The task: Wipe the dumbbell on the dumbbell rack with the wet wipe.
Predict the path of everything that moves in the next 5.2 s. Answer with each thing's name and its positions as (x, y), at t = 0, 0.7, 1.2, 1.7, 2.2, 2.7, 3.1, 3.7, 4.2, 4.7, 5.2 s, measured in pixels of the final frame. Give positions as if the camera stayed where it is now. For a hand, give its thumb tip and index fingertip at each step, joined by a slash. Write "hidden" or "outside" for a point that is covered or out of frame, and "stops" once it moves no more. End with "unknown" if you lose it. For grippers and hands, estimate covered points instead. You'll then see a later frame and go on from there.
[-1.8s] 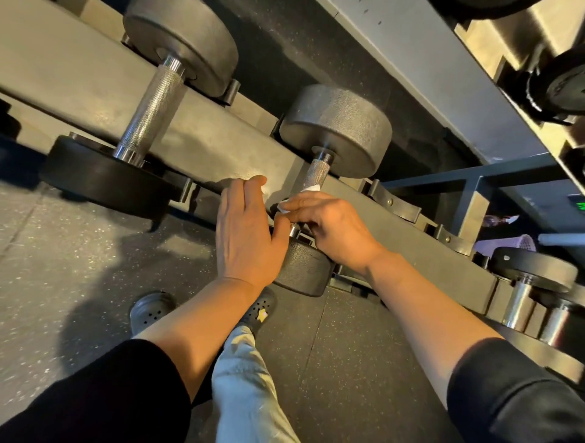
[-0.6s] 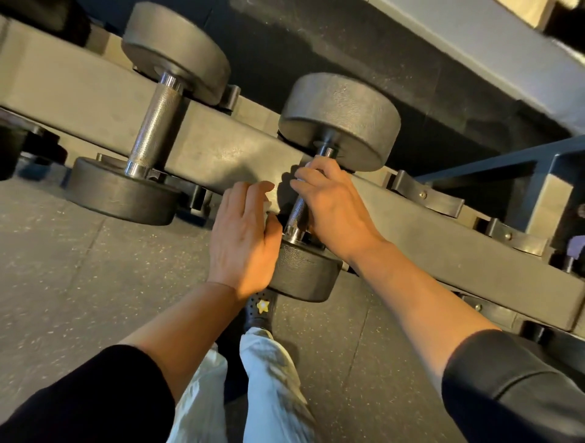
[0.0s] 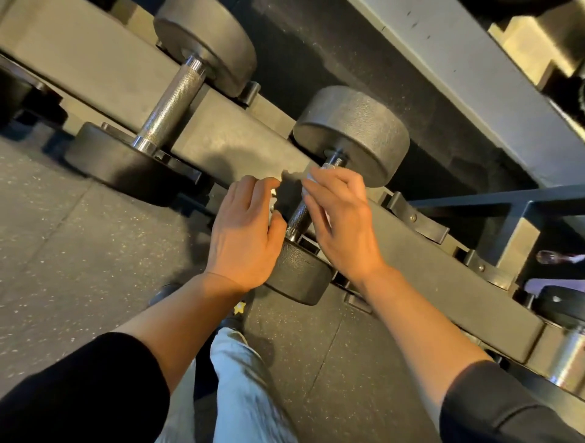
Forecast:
white wet wipe: (310, 173) (340, 193) (293, 174) (204, 96) (188, 118) (187, 74) (165, 132) (184, 85) (137, 96) (150, 82) (157, 112)
left hand: (274, 209)/(272, 185) (287, 210)/(282, 192) (266, 194)/(258, 172) (145, 120)/(138, 95) (146, 121)/(141, 104) (138, 122)/(140, 107) (138, 116)/(137, 101) (132, 117)/(135, 101) (107, 114)/(110, 99) (106, 110)/(118, 102) (111, 115)/(121, 105)
right hand: (311, 195)/(307, 178) (335, 199)/(341, 186) (291, 179)/(296, 163) (204, 106)/(204, 84) (183, 125)/(178, 113) (182, 86)/(190, 66) (159, 154)/(145, 132) (173, 129)/(169, 97) (149, 121)/(127, 103) (154, 122)/(148, 110) (185, 147)/(157, 117)

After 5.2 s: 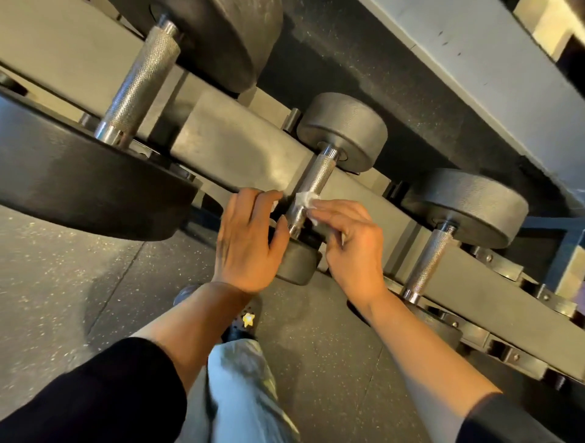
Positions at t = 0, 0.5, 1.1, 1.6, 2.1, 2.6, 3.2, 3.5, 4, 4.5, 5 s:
white wet wipe: (307, 203) (309, 223) (198, 115) (175, 53) (147, 125) (138, 121) (142, 45) (120, 102) (122, 56) (108, 95) (20, 14)
left hand: (283, 217)/(277, 199) (284, 214)/(283, 201) (140, 107)/(119, 78) (130, 102)/(105, 89) (130, 99)/(107, 60) (140, 103)/(100, 27) (7, 54)/(45, 38) outside/(35, 31) outside/(33, 33) (1, 58)/(35, 36) outside
right hand: (332, 232)/(311, 209) (311, 239)/(308, 214) (215, 130)/(195, 93) (186, 61)/(180, 38) (158, 114)/(143, 107) (154, 134)/(139, 121) (157, 69)/(141, 38) (140, 127)/(106, 108) (135, 78)/(123, 75) (135, 127)/(100, 107) (45, 27)/outside

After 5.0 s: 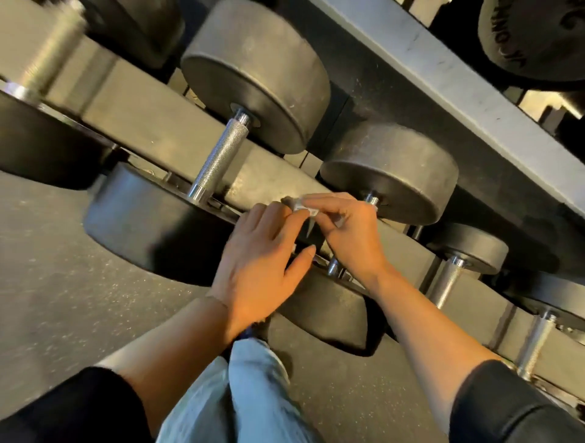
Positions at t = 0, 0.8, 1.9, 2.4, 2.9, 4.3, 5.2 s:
white wet wipe: (306, 210) (247, 153) (238, 142) (211, 189) (224, 119) (206, 146) (90, 62)
left hand: (310, 243)/(300, 211) (218, 178)/(203, 170) (219, 177)/(203, 171) (223, 167)/(204, 171) (212, 171)/(195, 155) (150, 150)/(161, 141) outside
right hand: (317, 215)/(302, 200) (245, 158)/(244, 144) (238, 148)/(234, 130) (199, 190)/(203, 186) (229, 127)/(223, 117) (217, 181)/(197, 163) (106, 69)/(95, 48)

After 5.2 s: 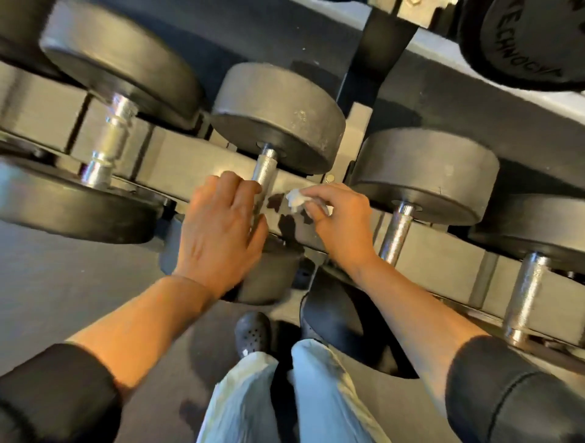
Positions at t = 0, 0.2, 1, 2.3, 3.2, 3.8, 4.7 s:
white wet wipe: (298, 201) (289, 183) (262, 228) (243, 186) (235, 201) (241, 175) (202, 165)
left hand: (262, 215)/(250, 197) (240, 201)/(227, 190) (234, 201)/(224, 172) (227, 200)/(217, 176) (223, 201)/(215, 180) (195, 206)/(202, 186) (166, 167)/(166, 142)
right hand: (310, 204)/(301, 190) (297, 181)/(291, 169) (259, 226)/(254, 214) (246, 188)/(240, 178) (250, 229)/(230, 218) (246, 201)/(246, 191) (213, 172)/(200, 144)

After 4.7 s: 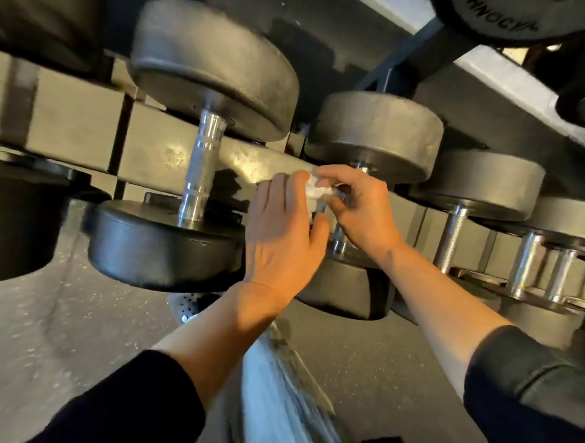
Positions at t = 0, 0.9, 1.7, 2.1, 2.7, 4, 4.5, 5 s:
white wet wipe: (316, 192) (233, 146) (215, 199) (216, 158) (219, 159) (186, 191) (188, 152) (187, 175)
crumpled white wipe wrapper: hidden hidden hidden hidden (152, 176) (127, 181) (122, 181) (116, 180)
left hand: (320, 210)/(303, 179) (205, 189)/(191, 169) (205, 186)/(191, 172) (205, 182)/(183, 141) (186, 169)/(150, 115) (143, 182)/(132, 155) (126, 180)/(135, 157) (125, 185)/(128, 157)
right hand: (328, 199)/(315, 171) (231, 144)/(223, 126) (213, 194)/(214, 197) (218, 164)/(211, 152) (221, 163)/(215, 149) (208, 204)/(181, 194) (199, 180)/(180, 166) (208, 197)/(182, 192)

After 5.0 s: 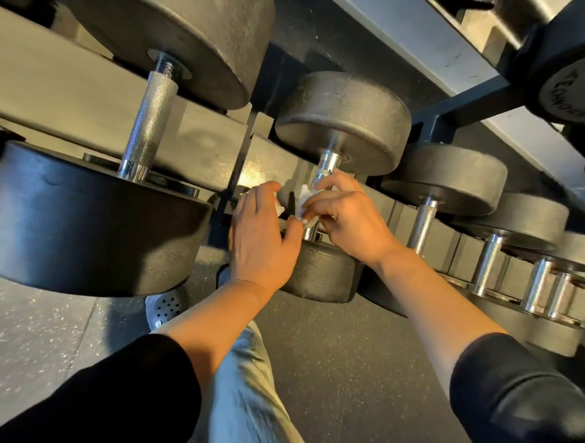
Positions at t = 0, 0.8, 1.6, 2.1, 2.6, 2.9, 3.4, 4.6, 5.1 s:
white wet wipe: (308, 201) (195, 110) (176, 146) (162, 150) (146, 77) (134, 131) (105, 55) (113, 143) (190, 128)
crumpled white wipe wrapper: (278, 206) hidden hidden hidden hidden (97, 149) (5, 97) (39, 125) (66, 104)
left hand: (296, 213)/(281, 187) (132, 161)/(95, 113) (129, 151)/(89, 113) (125, 150)/(88, 117) (125, 149)/(93, 123) (121, 149)/(95, 119) (18, 111)/(4, 62) (49, 129)/(52, 98) (78, 105)/(77, 72)
right hand: (323, 220)/(304, 215) (193, 115)/(194, 109) (177, 144)/(165, 139) (150, 147)/(145, 140) (159, 101)/(138, 85) (154, 143)/(133, 143) (124, 83)/(107, 54) (153, 157)/(114, 143) (191, 137)/(187, 113)

